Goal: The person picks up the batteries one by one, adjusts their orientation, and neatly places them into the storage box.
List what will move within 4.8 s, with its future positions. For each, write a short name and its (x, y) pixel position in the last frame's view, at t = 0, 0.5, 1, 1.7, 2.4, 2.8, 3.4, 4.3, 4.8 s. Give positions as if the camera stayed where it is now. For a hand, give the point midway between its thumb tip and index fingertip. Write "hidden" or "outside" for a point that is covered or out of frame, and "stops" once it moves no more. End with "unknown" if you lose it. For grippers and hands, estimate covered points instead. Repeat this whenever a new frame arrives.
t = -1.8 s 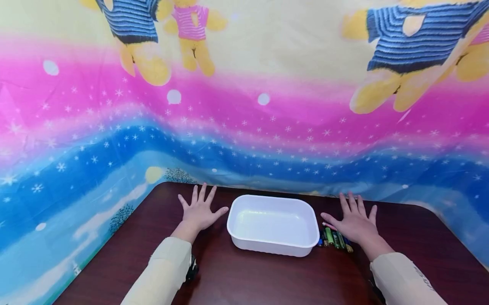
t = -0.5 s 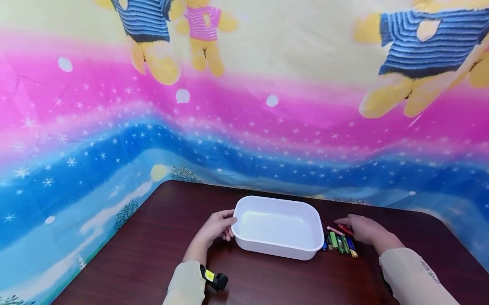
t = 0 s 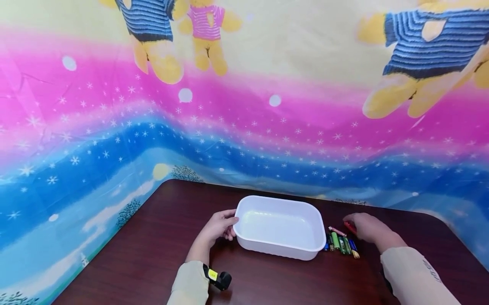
red battery: (351, 227) (348, 216) (338, 207) (320, 194) (305, 192) (291, 193) (268, 201) (249, 218) (248, 220)
right hand: (355, 229) (351, 219) (340, 208) (322, 197) (307, 194) (292, 194) (270, 202) (250, 225) (250, 225)

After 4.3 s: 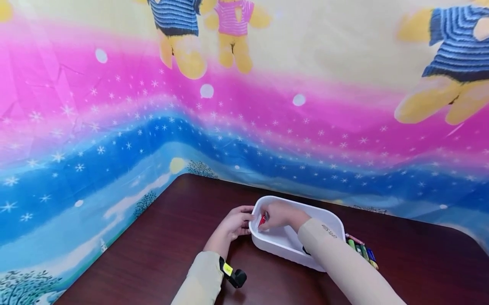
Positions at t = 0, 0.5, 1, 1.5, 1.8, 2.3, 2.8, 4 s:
thin red and black battery: (354, 239) (354, 239) (354, 239) (354, 239) (354, 239) (354, 239) (356, 237) (357, 213)
right hand: (264, 226) (264, 226) (274, 213) (314, 204) (348, 219) (361, 239) (362, 238) (361, 222)

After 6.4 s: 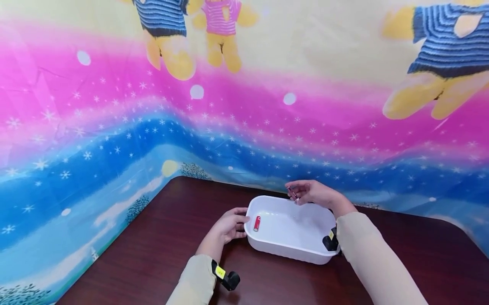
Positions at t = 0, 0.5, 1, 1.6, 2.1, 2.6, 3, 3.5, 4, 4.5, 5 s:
thin red and black battery: (293, 194) (285, 206) (278, 215) (266, 220) (263, 220) (262, 222) stops
right hand: (293, 195) (286, 207) (279, 219) (268, 227) (265, 228) (263, 226) (276, 216) (321, 212) (348, 225) (368, 252) (369, 259)

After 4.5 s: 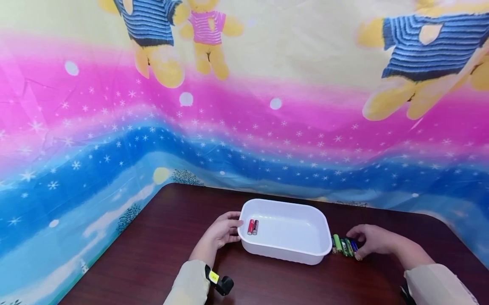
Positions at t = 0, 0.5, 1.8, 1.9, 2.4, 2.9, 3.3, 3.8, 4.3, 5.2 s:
blue and gold battery: (355, 248) (356, 249) (338, 210) (335, 208) (317, 198) (301, 193) (296, 194) (287, 196) (280, 207) (262, 224)
right hand: (356, 247) (357, 254) (340, 210) (337, 208) (319, 199) (303, 194) (298, 195) (289, 197) (283, 210) (264, 229)

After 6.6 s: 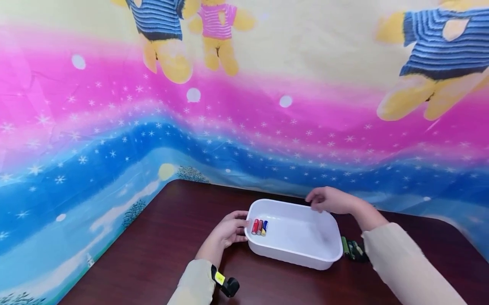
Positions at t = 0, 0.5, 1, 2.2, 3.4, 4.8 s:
green and gold battery: hidden (358, 251) (358, 250) (360, 247) (338, 209) (291, 205)
right hand: (312, 206) (363, 247) (360, 253) (362, 250) (339, 210) (293, 207)

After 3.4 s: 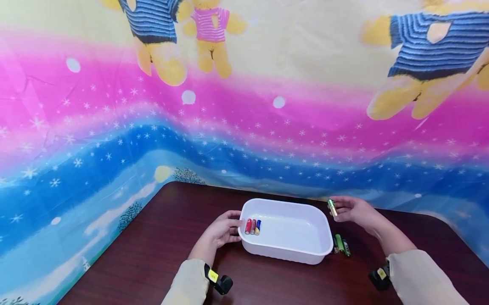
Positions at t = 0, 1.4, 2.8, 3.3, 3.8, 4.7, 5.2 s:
green and gold battery: (332, 208) (287, 204) (264, 223) (263, 225) stops
right hand: (333, 208) (288, 206) (264, 229) unknown

